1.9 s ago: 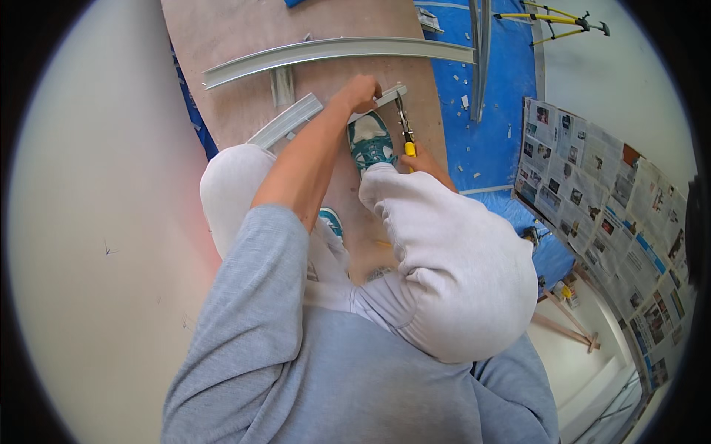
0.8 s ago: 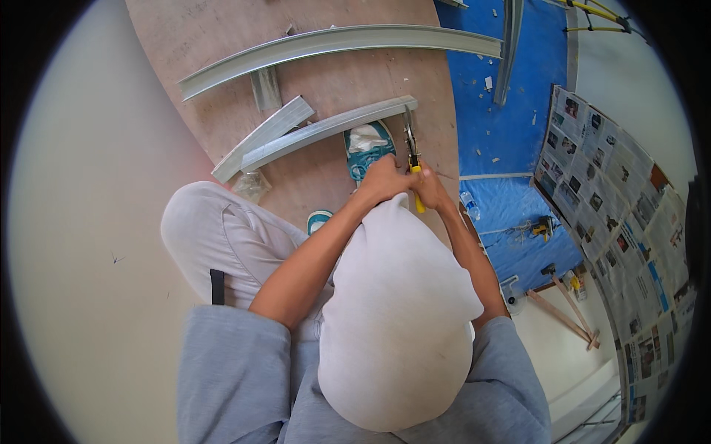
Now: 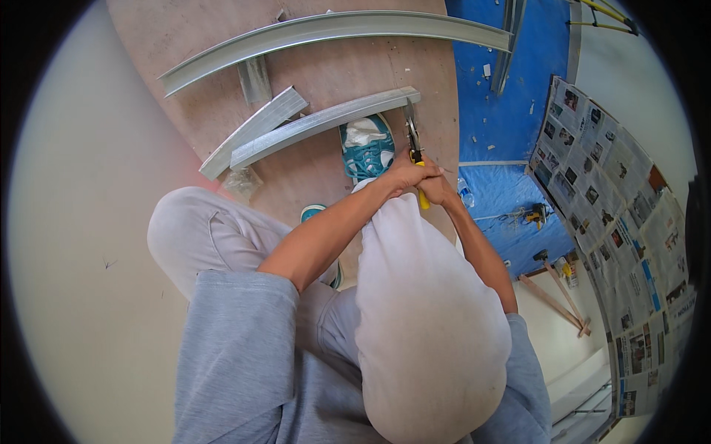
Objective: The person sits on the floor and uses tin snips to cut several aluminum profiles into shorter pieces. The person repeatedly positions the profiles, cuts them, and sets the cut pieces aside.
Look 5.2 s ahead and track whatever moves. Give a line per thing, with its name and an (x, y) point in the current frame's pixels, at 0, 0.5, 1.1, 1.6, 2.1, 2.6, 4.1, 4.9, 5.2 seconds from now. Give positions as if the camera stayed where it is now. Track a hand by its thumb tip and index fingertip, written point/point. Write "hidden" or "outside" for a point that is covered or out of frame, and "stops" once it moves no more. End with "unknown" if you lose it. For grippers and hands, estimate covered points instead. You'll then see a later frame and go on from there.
yellow-handled tin snips: (416, 150) (413, 147) (414, 144) (416, 142) (417, 139) (414, 145) (424, 153) (434, 177) (444, 171)
medium-length aluminum profile: (322, 121) (322, 121) (322, 121) (322, 121) (322, 121) (322, 121) (307, 100) (339, 145) (311, 59)
left hand: (444, 170)/(421, 154) (437, 162)/(422, 159) (438, 160)/(424, 160) (439, 169)/(420, 157) (441, 165)/(418, 160) (419, 174)/(401, 160) (369, 82)/(380, 67) (387, 136)/(400, 131) (372, 92)/(392, 88)
right hand: (408, 177)/(408, 159) (406, 178)/(405, 158) (406, 178)/(411, 159) (407, 174)/(412, 155) (412, 171)/(412, 165) (409, 179)/(408, 166) (414, 190)/(427, 168) (422, 202)/(429, 185) (428, 203)/(431, 185)

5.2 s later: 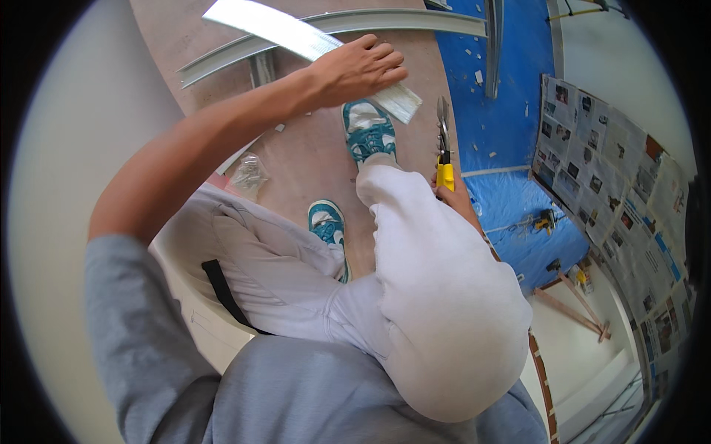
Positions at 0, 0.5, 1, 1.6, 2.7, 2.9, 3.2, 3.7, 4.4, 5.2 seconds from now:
yellow-handled tin snips: (444, 155) (426, 150) (429, 146) (414, 142) (413, 139) (415, 133) (416, 139) (421, 145) (419, 150) (424, 148)
medium-length aluminum profile: (313, 44) (330, 42) (331, 43) (335, 54) (317, 60) (317, 55) (315, 60) (314, 67) (318, 69) (322, 69)
left hand: (368, 76)/(385, 70) (366, 70)/(372, 66) (356, 69)/(360, 65) (352, 77)/(359, 72) (314, 62)/(317, 58) (306, 51)/(310, 48) (305, 58)/(307, 53) (302, 62)/(304, 57) (302, 64)/(307, 58) (308, 62)/(315, 52)
right hand: (433, 188)/(434, 172) (438, 184)/(433, 162) (443, 179)/(435, 162) (428, 175)/(422, 155) (431, 184)/(416, 135) (438, 182)/(421, 131) (440, 183)/(425, 130) (442, 189)/(423, 143) (454, 198)/(421, 174) (447, 193)/(436, 169)

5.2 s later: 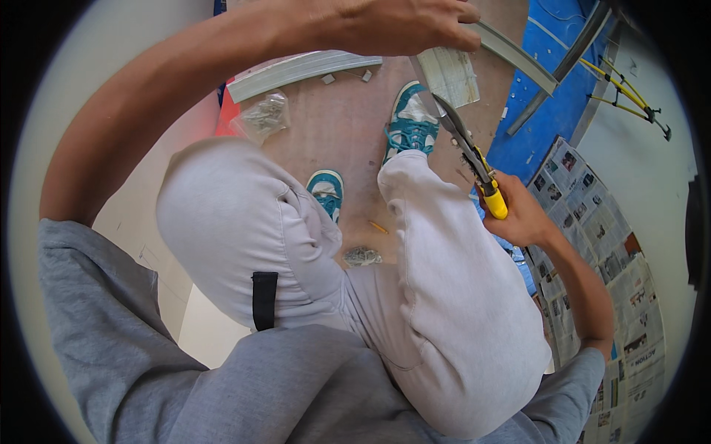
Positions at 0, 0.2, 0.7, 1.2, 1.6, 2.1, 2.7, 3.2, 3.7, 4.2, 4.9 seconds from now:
yellow-handled tin snips: (480, 172) (480, 170) (494, 179) (492, 170) (492, 179) (493, 184) (491, 171) (495, 174) (490, 182) (492, 182) (485, 180)
medium-length aluminum profile: (440, 53) (439, 51) (435, 44) (436, 38) (436, 41) (436, 44) (446, 40) (439, 44) (441, 49) (440, 57) (436, 59)
left hand: (441, 41)/(450, 36) (436, 36)/(446, 31) (429, 25)/(438, 22) (444, 17)/(456, 19) (437, 18)/(449, 17) (433, 17)/(446, 18) (453, 14)/(463, 13) (433, 21)/(447, 22) (453, 27)/(460, 28) (447, 31)/(455, 30) (433, 36)/(436, 30)
right hand: (484, 222)/(481, 195) (488, 220)/(480, 189) (520, 251)/(476, 216) (511, 235)/(481, 177) (510, 249)/(489, 200) (511, 256)/(484, 194) (501, 235)/(488, 185) (510, 237)/(493, 184) (502, 246)/(489, 209) (508, 241)/(491, 201) (501, 242)/(489, 215)

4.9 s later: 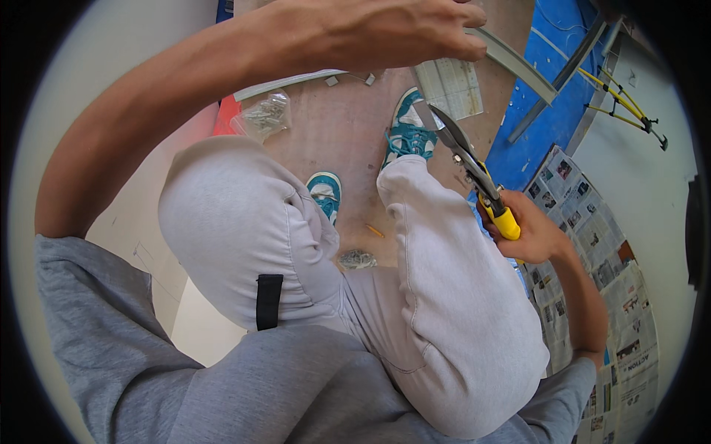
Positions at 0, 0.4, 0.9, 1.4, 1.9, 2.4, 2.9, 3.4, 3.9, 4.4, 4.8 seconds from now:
yellow-handled tin snips: (485, 186) (484, 189) (487, 190) (490, 189) (488, 196) (493, 188) (481, 186) (479, 183) (477, 184) (465, 137) (436, 140)
medium-length aluminum profile: (444, 67) (439, 67) (440, 74) (440, 61) (436, 65) (459, 65) (442, 71) (443, 68) (438, 69) outside outside
left hand: (444, 44)/(446, 38) (439, 47)/(434, 37) (442, 47)/(436, 36) (445, 43)/(443, 34) (432, 42)/(428, 35) (464, 41)/(458, 30) (449, 45)/(449, 38) (450, 40)/(447, 34) (446, 40)/(441, 35) outside outside
right hand: (499, 248)/(488, 221) (499, 250)/(486, 223) (508, 253)/(494, 223) (507, 254)/(484, 222) (501, 255)/(494, 235) (506, 248)/(493, 216) (499, 248)/(488, 223) (494, 246)/(479, 218) (493, 247)/(478, 221) (480, 196)/(466, 163) (444, 178)/(455, 127)

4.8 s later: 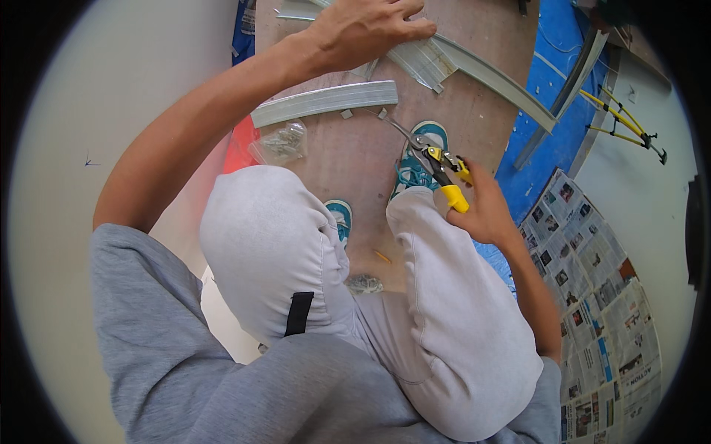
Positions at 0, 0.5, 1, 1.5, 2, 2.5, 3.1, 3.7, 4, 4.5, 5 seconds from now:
yellow-handled tin snips: (443, 173) (484, 154) (472, 177) (480, 174) (449, 159) (443, 149) (460, 157) (473, 148) (455, 165) (451, 167) (442, 177)
medium-length aluminum profile: (394, 39) (368, 33) (339, 27) (401, 20) (375, 33) (382, 38) (439, 65) (380, 2) outside outside outside
left hand: (400, 32)/(412, 25) (377, 40)/(391, 31) (367, 58)/(392, 51) (379, 75)/(416, 85) (343, 101)/(364, 85) (401, 93)/(361, 71) (432, 96)/(414, 66) (392, 17)/outside outside outside outside
right hand: (450, 208)/(461, 160) (489, 180)/(518, 135) (470, 213)/(491, 165) (476, 230)/(468, 178) (446, 206)/(440, 174) (438, 187)/(437, 161) (444, 193)/(447, 174) (458, 197)/(455, 161) (468, 220)/(458, 157) (472, 227)/(449, 151) (471, 241)/(437, 177)

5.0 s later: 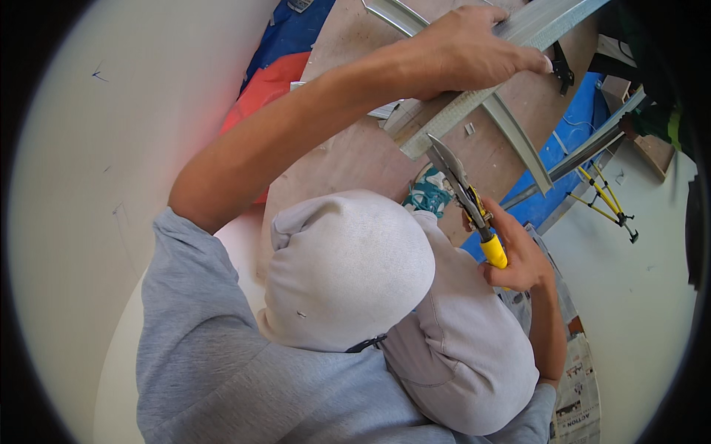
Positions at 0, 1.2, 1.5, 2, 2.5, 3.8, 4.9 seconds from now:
yellow-handled tin snips: (475, 214) (470, 250) (483, 274) (586, 280) (408, 163) (361, 182) (359, 184)
medium-length aluminum profile: (511, 47) (439, 149) (437, 151) (434, 155) (427, 153) (440, 162) (440, 162)
left hand: (548, 64)/(502, 27) (434, 156)/(456, 146) (426, 155)/(448, 149) (417, 158)/(439, 152) (365, 138)/(370, 121) (361, 202)/(366, 186) (362, 202)/(366, 189)
right hand: (488, 273)/(468, 212) (462, 290)/(466, 257) (463, 305)/(466, 283) (557, 320)/(562, 279) (377, 189)/(392, 170) (334, 208)/(357, 192) (330, 207)/(354, 192)

